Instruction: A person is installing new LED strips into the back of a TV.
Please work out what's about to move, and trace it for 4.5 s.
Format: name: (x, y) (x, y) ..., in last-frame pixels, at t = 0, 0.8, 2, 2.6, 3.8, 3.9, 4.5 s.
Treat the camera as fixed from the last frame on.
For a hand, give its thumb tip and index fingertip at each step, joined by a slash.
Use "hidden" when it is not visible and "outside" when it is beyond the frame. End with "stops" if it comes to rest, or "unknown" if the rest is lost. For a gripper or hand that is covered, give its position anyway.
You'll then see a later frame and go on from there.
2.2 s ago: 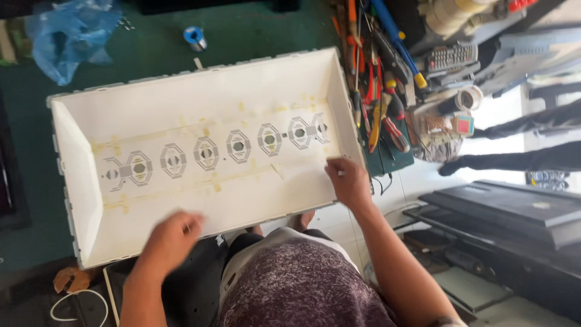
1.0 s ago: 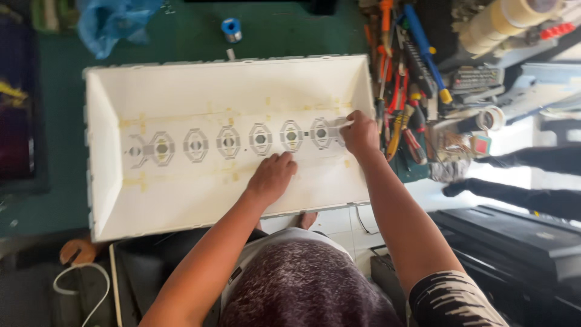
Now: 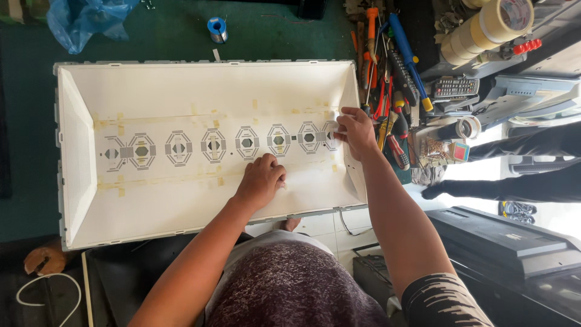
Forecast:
left hand: (283, 186)/(280, 184) (322, 165)/(325, 141) (323, 165)/(326, 138) (323, 164)/(323, 135) (332, 180)/(326, 150) (341, 197)/(327, 167) (358, 261)/(358, 250)
right hand: (339, 126)/(343, 117) (341, 127)/(342, 120) (335, 144)/(342, 123) (334, 143)/(329, 128) (369, 172)/(368, 168) (376, 187)/(374, 185) (352, 248)/(349, 243)

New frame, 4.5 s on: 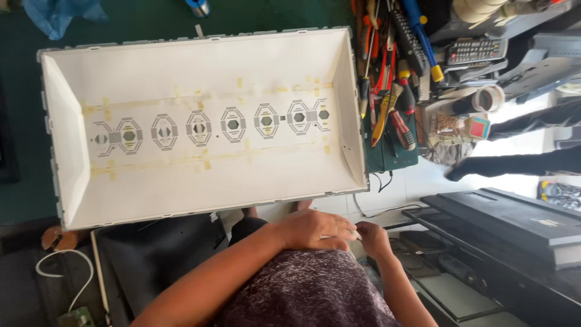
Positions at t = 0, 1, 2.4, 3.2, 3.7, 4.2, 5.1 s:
white reflector sheet with octagon-patterned holes: (209, 127) (209, 127) (200, 130) (190, 130) (159, 137) (161, 135) (182, 138)
left hand: (346, 252)/(349, 240) (159, 189)/(147, 165) (175, 225)/(176, 213) (158, 218)/(158, 215) (73, 220)/(27, 223) (81, 211)/(73, 204) (77, 208)/(75, 198)
right hand: (355, 235)/(353, 228) (290, 156)/(294, 128) (226, 216)/(223, 206) (222, 210)/(218, 198) (202, 190)/(197, 190) (187, 166)/(184, 171) (228, 207)/(221, 203)

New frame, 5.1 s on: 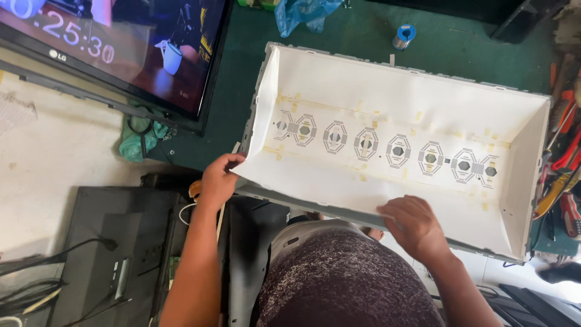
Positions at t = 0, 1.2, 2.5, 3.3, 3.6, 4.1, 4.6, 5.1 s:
white reflector sheet with octagon-patterned holes: (382, 147) (378, 140) (381, 142) (378, 141) (379, 139) (383, 141) (375, 137) (383, 140)
left hand: (242, 172)/(245, 163) (278, 131)/(275, 119) (283, 100)/(269, 111) (283, 109)/(277, 108) (273, 108)/(283, 113) (268, 108)/(266, 103) (277, 130)/(276, 111) (261, 127)/(245, 101)
right hand: (383, 221)/(380, 216) (294, 129)/(292, 114) (289, 124)/(290, 118) (349, 191)/(350, 186) (444, 280)/(440, 279) (365, 164)/(368, 156) (366, 111)/(357, 122) (361, 112)/(349, 125)

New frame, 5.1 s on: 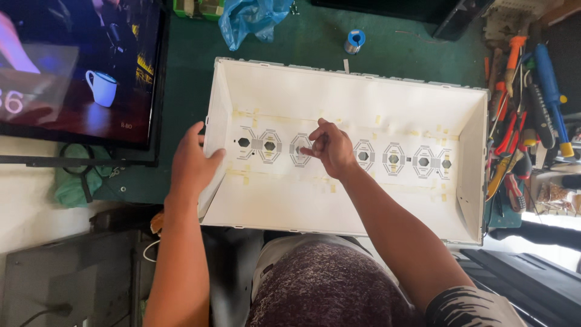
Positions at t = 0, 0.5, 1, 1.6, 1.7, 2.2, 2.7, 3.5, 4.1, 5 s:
left hand: (222, 157)/(199, 131) (234, 164)/(208, 130) (252, 166)/(229, 135) (272, 166)/(238, 137) (272, 165)/(239, 137) (270, 166)/(238, 139) (270, 166)/(239, 141) (243, 166)/(224, 145) (351, 200)/(349, 194) (331, 170)/(329, 154)
right hand: (323, 128)/(313, 142) (325, 125)/(312, 143) (332, 122)/(316, 142) (337, 120)/(318, 142) (335, 121)/(317, 143) (328, 125)/(312, 145) (303, 156)/(301, 145) (387, 226)/(390, 229) (410, 300)/(409, 303) (415, 300)/(411, 299)

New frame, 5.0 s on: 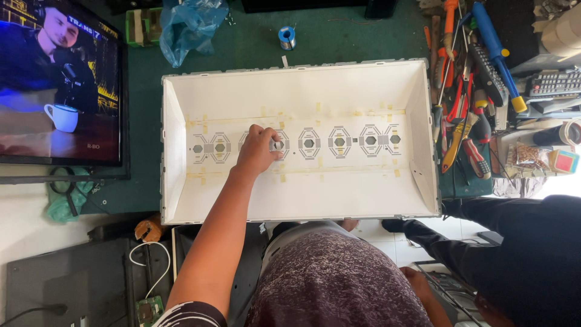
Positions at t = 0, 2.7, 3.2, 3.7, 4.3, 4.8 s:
left hand: (282, 161)/(277, 146) (227, 169)/(204, 157) (239, 170)/(217, 151) (276, 171)/(258, 151) (305, 170)/(283, 151) (355, 171)/(337, 148)
right hand: (399, 284)/(394, 284) (405, 259)/(401, 258) unknown

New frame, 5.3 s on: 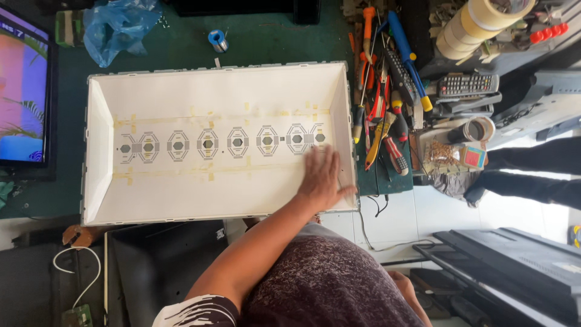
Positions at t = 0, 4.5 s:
left hand: (358, 192)/(338, 155) (85, 228)/(59, 230)
right hand: (382, 279)/(380, 282) (317, 292)/(317, 283)

